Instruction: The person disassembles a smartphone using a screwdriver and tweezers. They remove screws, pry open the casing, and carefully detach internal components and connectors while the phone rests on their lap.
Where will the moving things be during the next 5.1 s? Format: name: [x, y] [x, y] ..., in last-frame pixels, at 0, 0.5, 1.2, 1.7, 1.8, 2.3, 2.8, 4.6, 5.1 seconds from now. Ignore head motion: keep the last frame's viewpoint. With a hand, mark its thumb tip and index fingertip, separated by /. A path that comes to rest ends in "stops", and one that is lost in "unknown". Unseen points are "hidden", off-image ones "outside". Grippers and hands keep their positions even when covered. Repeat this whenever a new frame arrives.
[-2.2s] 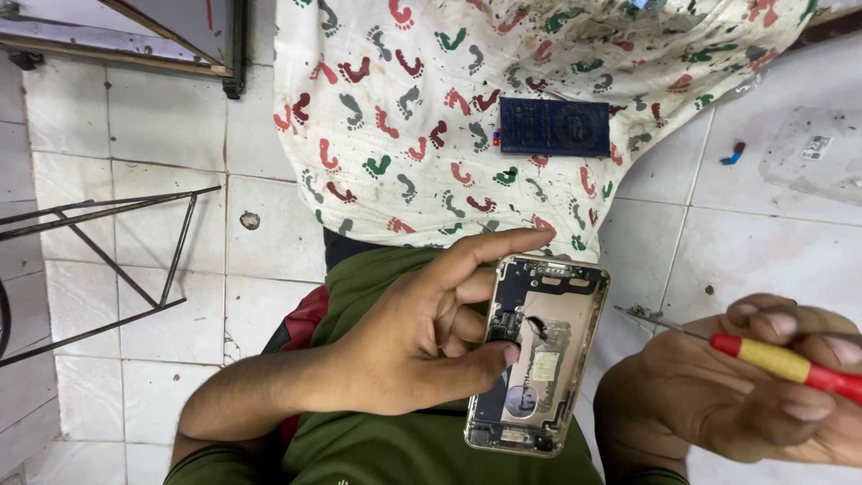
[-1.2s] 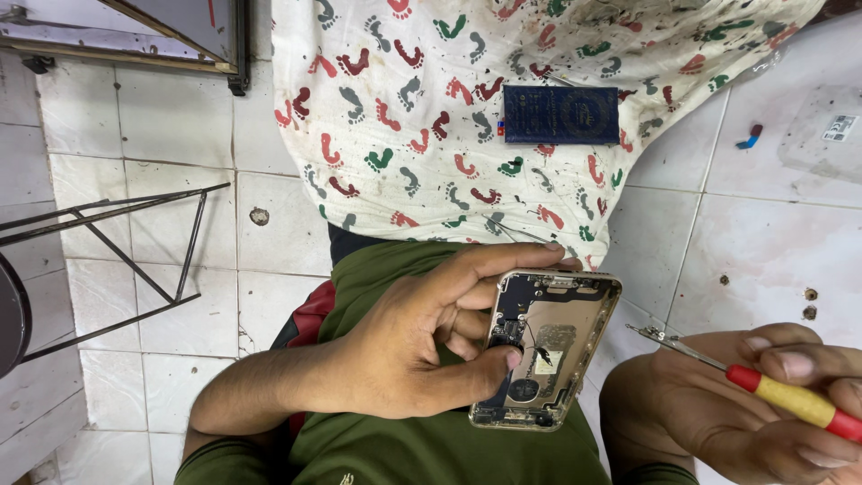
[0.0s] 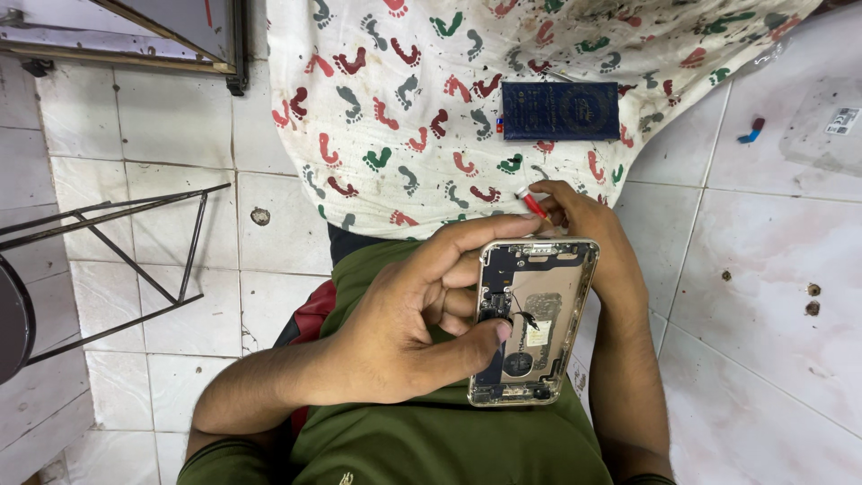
opened gold smartphone housing: [532, 323] [534, 323] [527, 314] [524, 298] [494, 295] [420, 216] [399, 209] [366, 184] [397, 208]
left hand: [500, 330]/[524, 217] [502, 330]/[527, 216] [495, 332]/[510, 196] [477, 319]/[501, 190] [473, 268]/[512, 183] [372, 136]/[442, 145] [339, 127]/[423, 135] [289, 116]/[380, 106] [302, 194]/[409, 158]
right hand: [537, 224]/[541, 184] [549, 205]/[558, 169] [568, 306]/[594, 290] [561, 296]/[598, 268] [535, 283]/[570, 245] [568, 100]/[575, 75] outside unknown

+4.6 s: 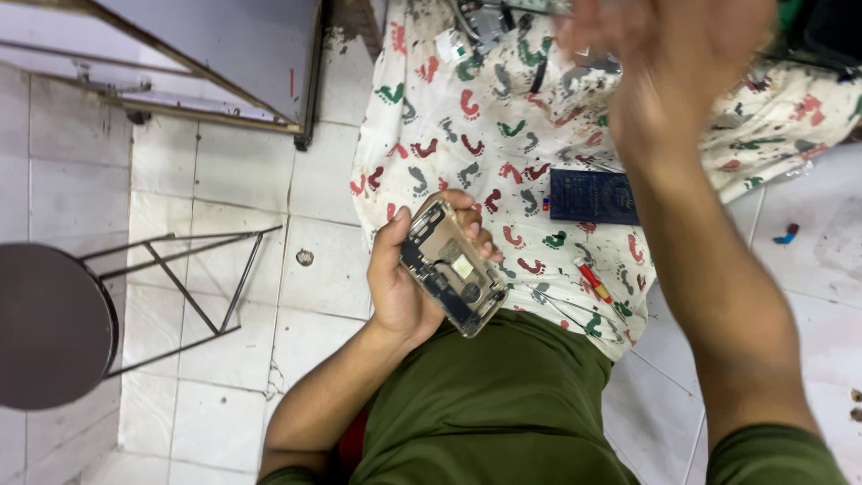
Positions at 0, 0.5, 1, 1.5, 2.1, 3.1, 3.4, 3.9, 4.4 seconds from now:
opened gold smartphone housing: [454, 267] [498, 298] [482, 318] [486, 319] [482, 319] [487, 326] [488, 329] [480, 350] [481, 341]
left hand: [402, 211]/[469, 206] [433, 284]/[505, 257] [435, 306]/[511, 278] [430, 313]/[500, 274] [437, 329]/[494, 274] [462, 336]/[504, 298] [458, 291]/[517, 287] [456, 243]/[531, 292] [472, 254]/[519, 278]

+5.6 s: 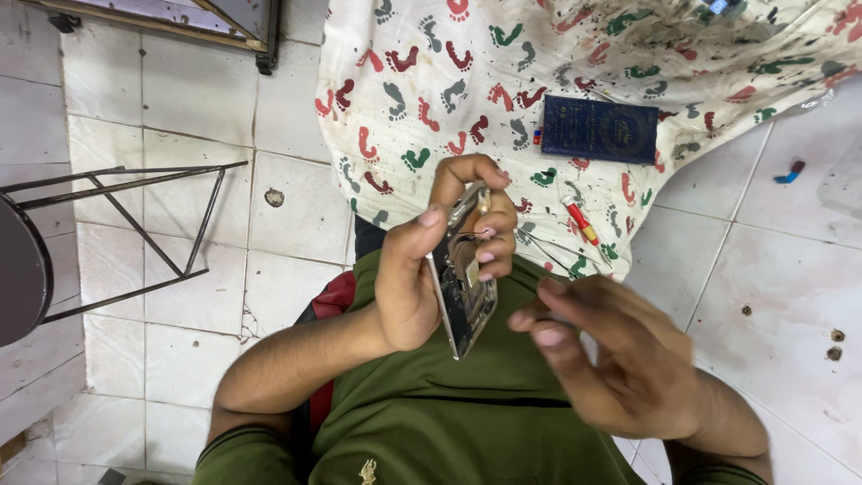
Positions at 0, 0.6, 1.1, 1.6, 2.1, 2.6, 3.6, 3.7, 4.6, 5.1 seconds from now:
opened gold smartphone housing: [463, 271] [465, 268] [469, 269] [472, 260] [470, 283] [460, 256] [472, 254] [476, 256] [486, 277] [489, 275]
small flat metal pry blade: [550, 318] [483, 299] [485, 296] [487, 292] [483, 286] [480, 281] [483, 277] [477, 280] hidden hidden
left hand: [437, 217]/[495, 192] [448, 297]/[483, 215] [454, 302]/[487, 217] [469, 284]/[489, 209] [467, 187]/[519, 206] [406, 223]/[485, 202] [432, 259]/[488, 199] [431, 232]/[497, 203] [425, 184]/[523, 203] [449, 204]/[529, 205]
right hand: [541, 317]/[545, 276] [489, 318]/[487, 276] [493, 316]/[491, 273] [496, 302]/[494, 275] [496, 281]/[487, 264] [493, 301]/[482, 272] [488, 290]/[485, 267] [488, 290]/[487, 266] [505, 291]/[511, 270] [499, 283]/[508, 268]

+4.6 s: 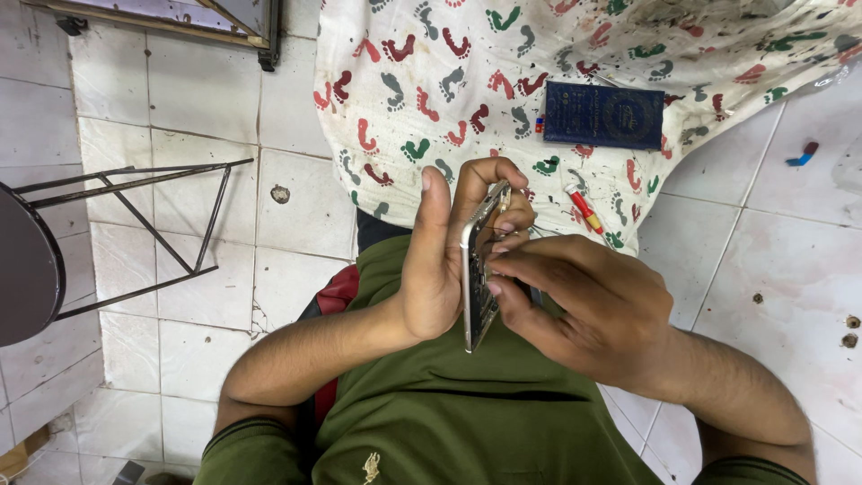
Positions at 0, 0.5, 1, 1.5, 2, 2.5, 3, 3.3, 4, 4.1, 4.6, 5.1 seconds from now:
opened gold smartphone housing: [482, 267] [485, 264] [485, 263] [486, 257] [506, 288] [425, 287] [466, 296] [477, 297] [481, 287] [478, 288] [517, 283] [516, 283]
small flat metal pry blade: hidden hidden hidden hidden [531, 283] [498, 276] [500, 303] [497, 302] [497, 295] [497, 294] [523, 274] [553, 274]
left hand: [417, 173]/[520, 191] [441, 193]/[526, 192] [443, 177]/[527, 184] [442, 172]/[521, 175] [465, 190]/[531, 200] [317, 227]/[436, 167] [351, 327]/[467, 202] [350, 340]/[467, 208] [404, 331]/[469, 202] [411, 331]/[470, 198] [429, 148]/[551, 172] [407, 154]/[548, 174]
right hand: [503, 281]/[507, 260] [497, 273]/[505, 258] [495, 270]/[506, 253] [496, 264]/[509, 242] [543, 298]/[530, 268] [521, 337]/[514, 315] [524, 334]/[525, 279] [518, 329]/[514, 276] [522, 326]/[516, 276] [523, 324]/[517, 278] [572, 302]/[546, 277] [578, 310]/[569, 277]

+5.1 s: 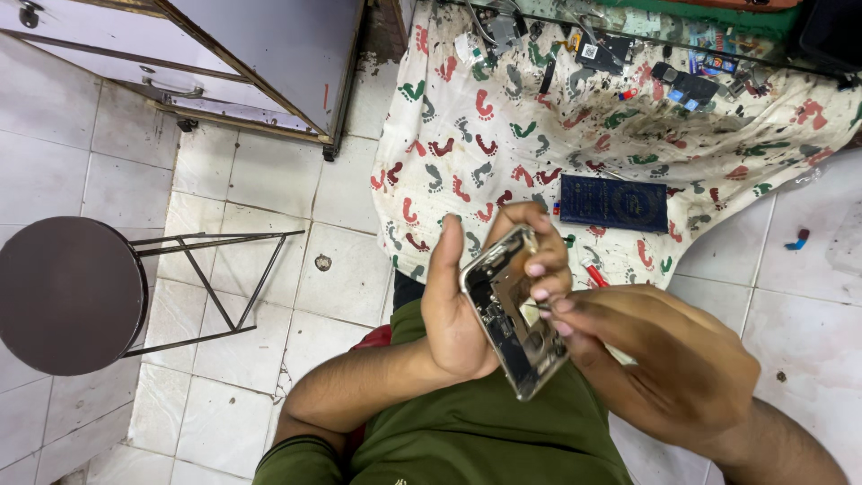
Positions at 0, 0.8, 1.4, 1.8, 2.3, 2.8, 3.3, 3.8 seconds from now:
opened gold smartphone housing: [516, 311] [498, 294] [498, 291] [508, 284] [509, 294] [526, 336] [514, 305] [515, 293]
small flat metal pry blade: [543, 306] [512, 316] [509, 304] [521, 322] [524, 305] [529, 300] [534, 295] hidden
left hand: [444, 217]/[539, 236] [419, 288]/[507, 248] [434, 277]/[519, 242] [444, 267]/[529, 245] [445, 252]/[538, 247] [480, 205]/[572, 253] [443, 223]/[543, 234] [471, 239]/[547, 238]
right hand: [562, 336]/[553, 305] [528, 337]/[521, 300] [546, 334]/[527, 314] [548, 336]/[526, 330] [543, 325]/[540, 326] [562, 322]/[552, 322] [553, 329]/[546, 304] [526, 321]/[531, 296]

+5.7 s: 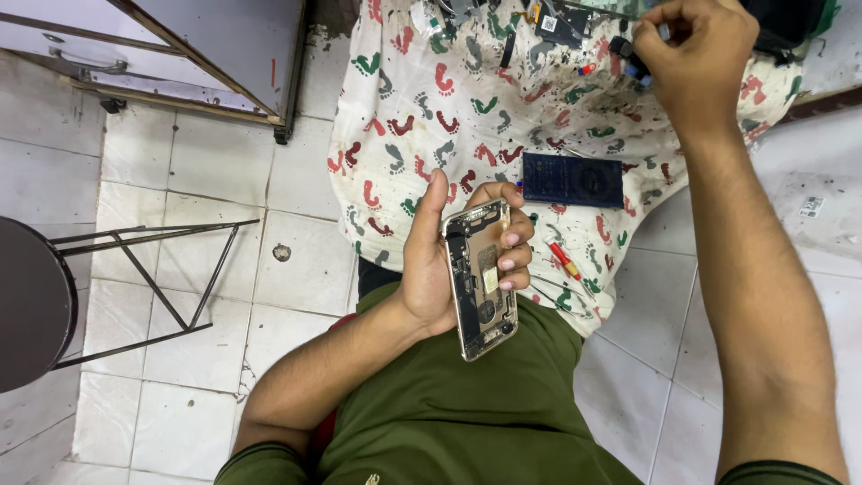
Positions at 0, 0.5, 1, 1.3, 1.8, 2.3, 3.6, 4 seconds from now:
opened gold smartphone housing: [480, 279] [472, 270] [463, 267] [461, 272] [451, 274] [448, 269] [447, 262] [436, 266]
small flat metal pry blade: hidden hidden hidden [510, 296] [471, 293] [458, 297] stops
left hand: [432, 171]/[514, 207] [420, 162]/[503, 196] [411, 166]/[490, 195] [398, 181]/[480, 209] [389, 201]/[474, 216] [387, 206]/[475, 218] [367, 217]/[467, 218] [358, 270]/[463, 226]

